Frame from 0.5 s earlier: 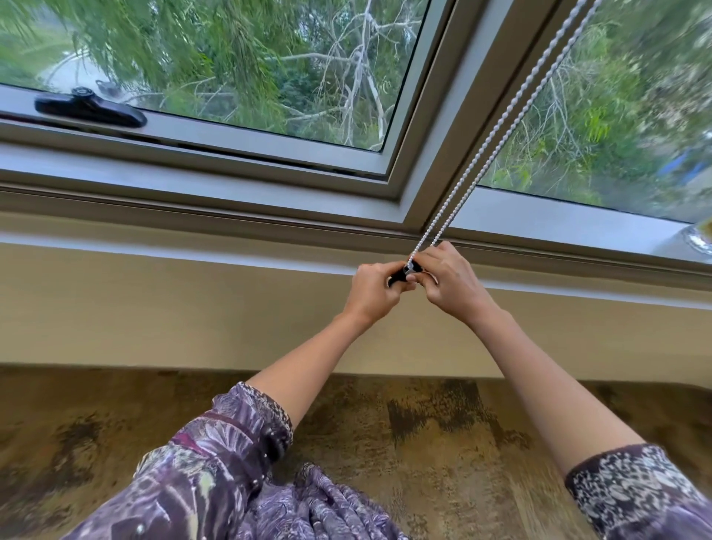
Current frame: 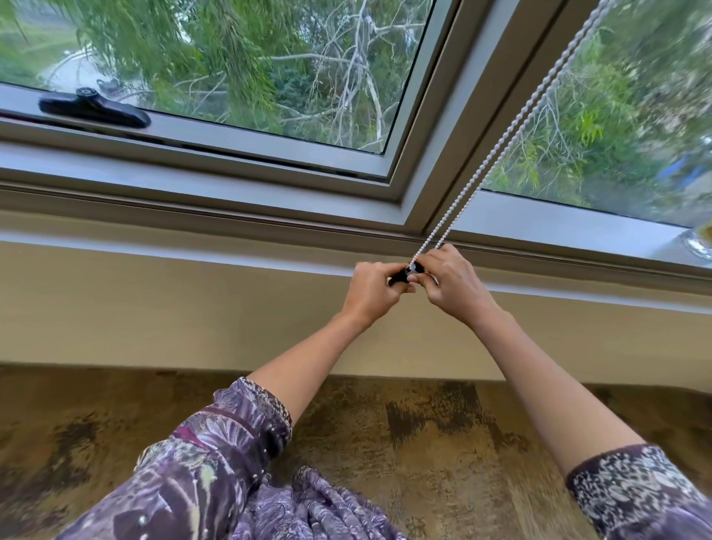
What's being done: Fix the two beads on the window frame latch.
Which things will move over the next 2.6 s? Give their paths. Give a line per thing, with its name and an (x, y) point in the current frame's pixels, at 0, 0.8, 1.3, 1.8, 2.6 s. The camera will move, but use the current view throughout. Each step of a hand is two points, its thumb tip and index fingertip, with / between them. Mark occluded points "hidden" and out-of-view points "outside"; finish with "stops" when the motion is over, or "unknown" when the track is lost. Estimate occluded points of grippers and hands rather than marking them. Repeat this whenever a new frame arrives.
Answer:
white beaded blind chain: (501, 145) (498, 136) (498, 137) (483, 130) (489, 110)
right hand: (415, 273)/(421, 271) (418, 270)/(414, 253) (414, 274)/(421, 259) (410, 275)/(412, 271) (411, 280)/(415, 268)

